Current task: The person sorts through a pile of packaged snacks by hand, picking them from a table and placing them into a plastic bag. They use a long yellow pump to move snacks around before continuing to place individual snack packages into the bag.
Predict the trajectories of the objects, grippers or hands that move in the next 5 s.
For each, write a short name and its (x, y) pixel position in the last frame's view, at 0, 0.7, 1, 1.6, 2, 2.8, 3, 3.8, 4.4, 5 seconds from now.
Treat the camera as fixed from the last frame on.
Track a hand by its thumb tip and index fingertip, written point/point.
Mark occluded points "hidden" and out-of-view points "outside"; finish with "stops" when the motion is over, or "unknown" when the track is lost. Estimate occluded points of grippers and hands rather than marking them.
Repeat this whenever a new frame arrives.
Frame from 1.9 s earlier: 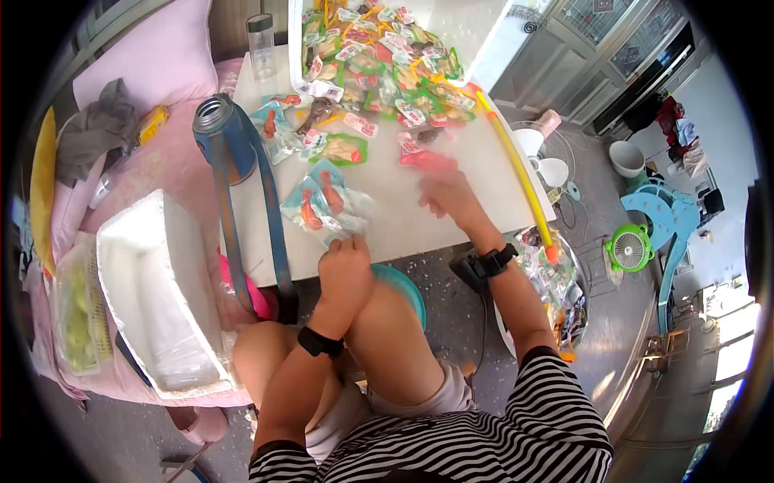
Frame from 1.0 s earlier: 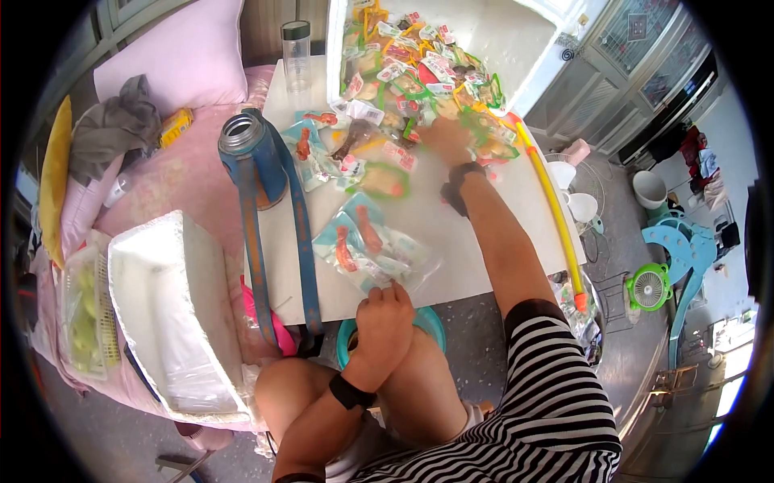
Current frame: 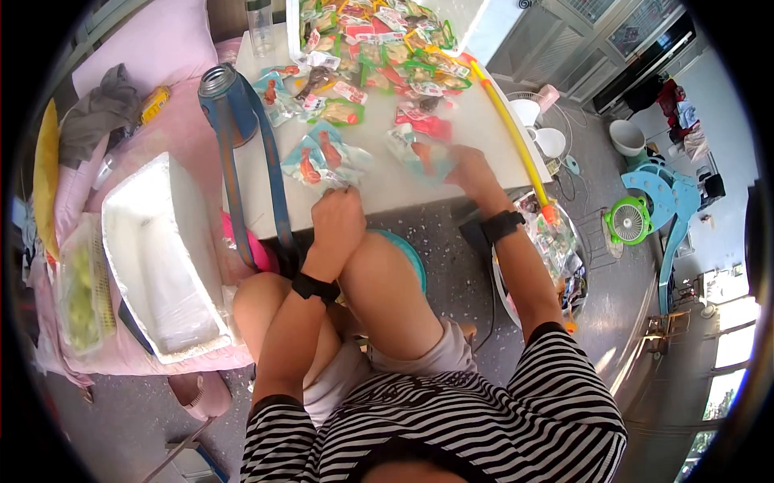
clear plastic bag of blue snack packets: (327, 161) (328, 165) (327, 162) (321, 164) (324, 162) (360, 172) (403, 206) (530, 287) (541, 311) (541, 311)
light blue snack packet: (421, 152) (439, 206) (413, 202) (351, 172) (330, 159) hidden hidden hidden hidden hidden
left hand: (352, 204)/(352, 204) (356, 202)/(350, 208) (354, 202)/(351, 206) (354, 202)/(356, 198) (351, 202)/(352, 198) (360, 199)/(368, 178) (390, 212)/(404, 196) (446, 282)/(460, 259) (374, 297)/(382, 276) (187, 337)/(180, 329)
right hand: (449, 151)/(440, 151) (472, 206)/(463, 201) (437, 198)/(428, 192) (382, 190)/(379, 196) (364, 172)/(356, 177) (395, 163)/(393, 169) (444, 206)/(465, 179) (556, 298)/(548, 299) (502, 325)/(497, 327) (485, 303)/(479, 306)

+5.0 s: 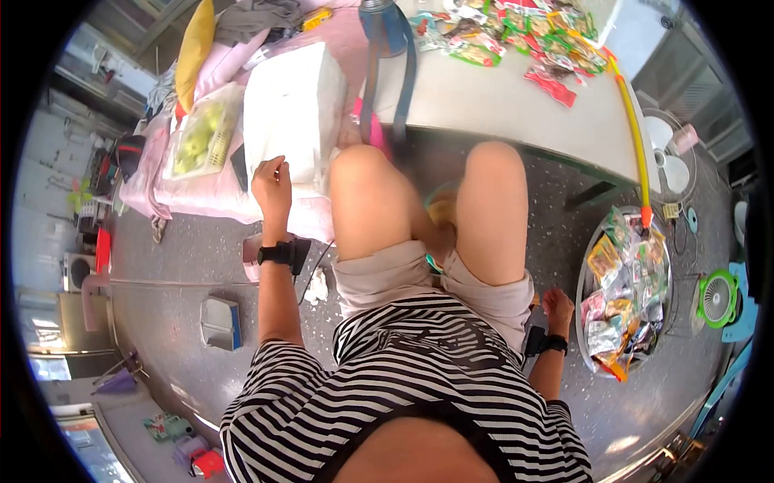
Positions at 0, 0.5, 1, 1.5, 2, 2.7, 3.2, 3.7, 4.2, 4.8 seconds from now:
long yellow pump with orange ends: (634, 128) (634, 128) (634, 128) (634, 128) (634, 128) (634, 128) (634, 128) (632, 122) (621, 111) (588, 38)
clear plastic zip bag: hidden hidden (370, 87) (500, 143) (509, 152) (516, 144) (481, 88) (449, 78) stops
left hand: (284, 165)/(282, 157) (290, 153)/(286, 154) (388, 99)/(387, 101) (494, 135)/(489, 139) (511, 151)/(505, 148) (510, 141)/(511, 136) (447, 75)/(465, 57) (457, 119)/(461, 113) stops
right hand: (559, 288)/(552, 289) (558, 287)/(552, 287) (566, 201)/(558, 203) (517, 140)/(508, 147) (522, 133)/(518, 141) (539, 130)/(539, 119) (569, 149)/(577, 133) (638, 177)/(647, 182) (625, 165)/(627, 157) (593, 62)/(593, 52)

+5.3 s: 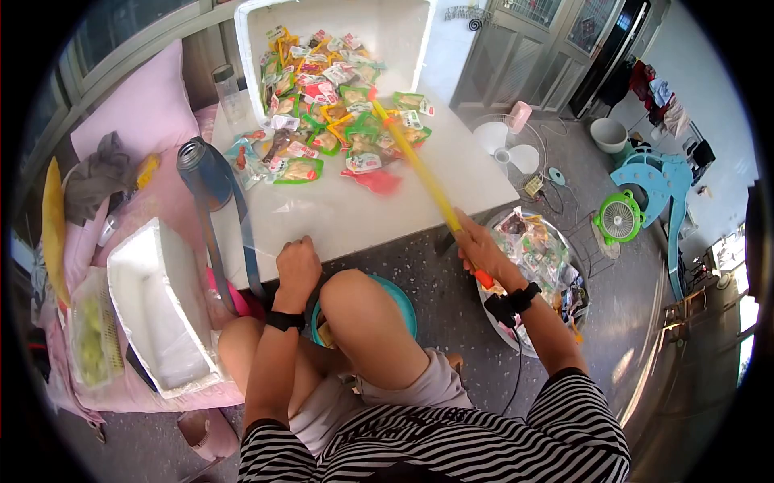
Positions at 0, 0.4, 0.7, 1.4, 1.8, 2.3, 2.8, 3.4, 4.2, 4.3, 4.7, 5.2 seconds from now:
long yellow pump with orange ends: (422, 171) (425, 215) (459, 167) (410, 100) (371, 81) (422, 130) (447, 148) (408, 149) (476, 181) (469, 175) (462, 167) (456, 174)
clear plastic zip bag: (294, 217) (289, 223) (283, 223) (284, 220) (280, 224) (286, 219) (284, 220) (288, 218) (289, 222) (282, 220) (282, 226) (273, 227)
green snack packet: (363, 147) (347, 202) stops
red snack packet: (374, 180) (377, 226) (376, 233) stops
flat red snack packet: hidden hidden hidden hidden hidden (315, 83) (315, 83) (322, 101) (308, 147) stops
right hand: (458, 235)/(456, 212) (476, 296)/(476, 267) (476, 222)/(480, 203) (435, 135)/(436, 121) (375, 97)/(377, 96) (456, 167)/(452, 153) (495, 208)/(489, 186) (442, 190)/(440, 173) (501, 247)/(510, 223) (498, 242)/(506, 220) (487, 220)/(494, 206) (344, 218)/(350, 178)

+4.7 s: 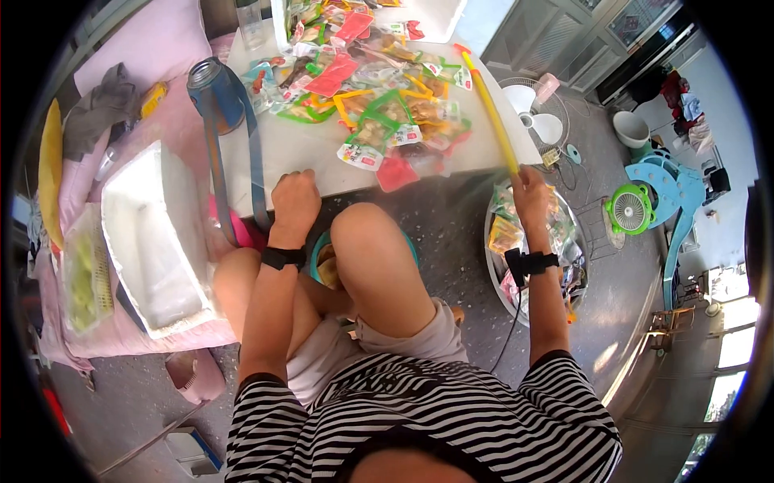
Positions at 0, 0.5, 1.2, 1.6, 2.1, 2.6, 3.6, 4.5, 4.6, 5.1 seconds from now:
clear plastic zip bag: (296, 152) (286, 152) (284, 148) stops
green snack packet: (368, 141) (368, 141) (387, 164) (367, 198) (368, 182) (354, 176) (295, 139) (295, 141) (295, 141) (285, 134)
green snack packet: (393, 117) (393, 117) (393, 117) (393, 117) (393, 117) (393, 117) hidden (377, 165) (368, 177) (308, 160)
left hand: (311, 185)/(307, 185) (314, 187)/(309, 188) (311, 178)/(306, 181) (314, 177)/(310, 179) (313, 177)/(308, 179) (320, 173)/(321, 168) (313, 180)/(314, 179) (315, 172)/(312, 174) (315, 172)/(313, 173) (312, 172)/(311, 163)
right hand: (512, 176)/(520, 164) (365, 150)/(377, 109) (399, 150)/(397, 142) (347, 194)/(350, 192) (375, 178)/(367, 168) (354, 158)/(352, 160) (349, 163)/(344, 155) (395, 163)/(390, 163) (388, 173)/(388, 176) (327, 162)/(329, 163)

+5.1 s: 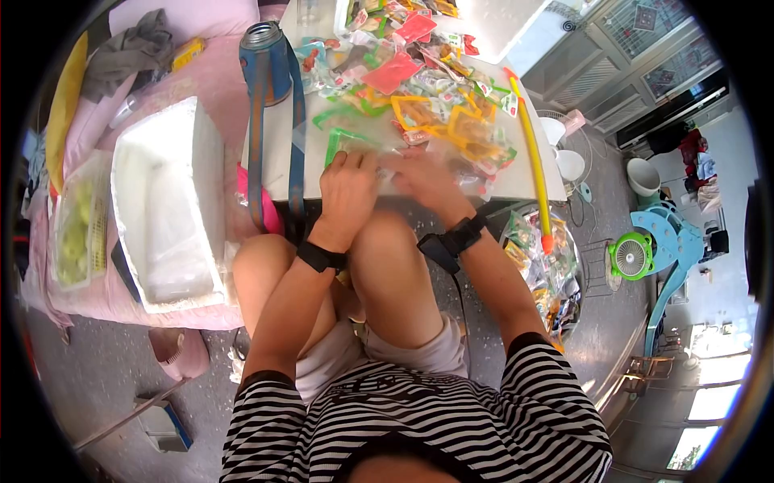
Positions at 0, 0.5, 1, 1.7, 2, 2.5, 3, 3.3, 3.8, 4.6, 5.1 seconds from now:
green snack packet: (359, 155) (343, 147) (336, 143) (327, 141) (327, 142) (332, 142) (331, 142) (329, 143) stops
green snack packet: hidden hidden hidden hidden hidden hidden (444, 110) (444, 110) (447, 125) (395, 173) (394, 172)
yellow-edged snack packet: (474, 132) (474, 132) (474, 132) (474, 132) (477, 127) (481, 129) (487, 114) stops
left hand: (368, 169)/(370, 161) (362, 174)/(364, 170) (361, 176)/(364, 166) (360, 168)/(359, 167) (361, 170)/(360, 171) (363, 170)/(361, 173) (363, 169)/(361, 173) (360, 169)/(358, 172) (360, 167)/(357, 168) (368, 174)/(362, 176) (367, 170)/(360, 173)
right hand: (384, 162)/(384, 164) (375, 168)/(369, 162) (365, 159)/(358, 157) (400, 156)/(392, 160) (468, 122)/(462, 124) (474, 160)/(484, 140) (483, 129)/(492, 114) (463, 114)/(471, 106) (469, 134)/(459, 115) (401, 177)/(411, 154) (406, 181)/(417, 162)

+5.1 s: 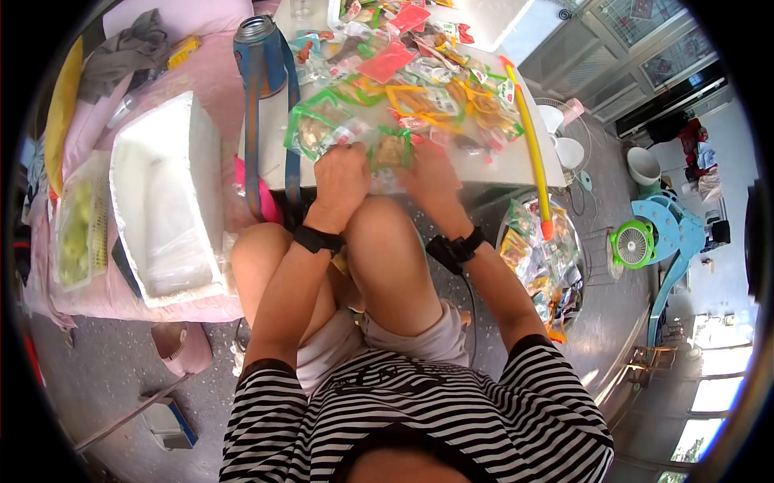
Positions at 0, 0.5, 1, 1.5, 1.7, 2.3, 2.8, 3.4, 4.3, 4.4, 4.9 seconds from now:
clear plastic zip bag: (325, 127) (326, 126) (321, 123) (319, 126) (318, 125) (315, 124) (314, 117) (341, 110) (510, 351) (513, 379) (571, 310)
green snack packet: (391, 158) (422, 158) (375, 151) (359, 144) (352, 137) (324, 118) hidden hidden hidden hidden hidden
left hand: (363, 157)/(356, 160) (359, 152)/(354, 157) (357, 153)/(360, 137) (354, 154)/(357, 139) (354, 155)/(357, 141) (347, 155)/(351, 139) (338, 146)/(340, 134) (351, 149)/(338, 116) (502, 326)/(513, 328) (511, 350)/(523, 349) (485, 321)/(491, 316)
right hand: (403, 167)/(413, 148) (443, 158)/(437, 153) (391, 143)/(385, 136) (387, 152)/(379, 138) (377, 149)/(370, 135) (363, 148)/(356, 147) (353, 134)/(351, 133) (379, 101)/(370, 93) (524, 335)/(531, 312) (524, 360)/(529, 342) (590, 306)/(589, 304)

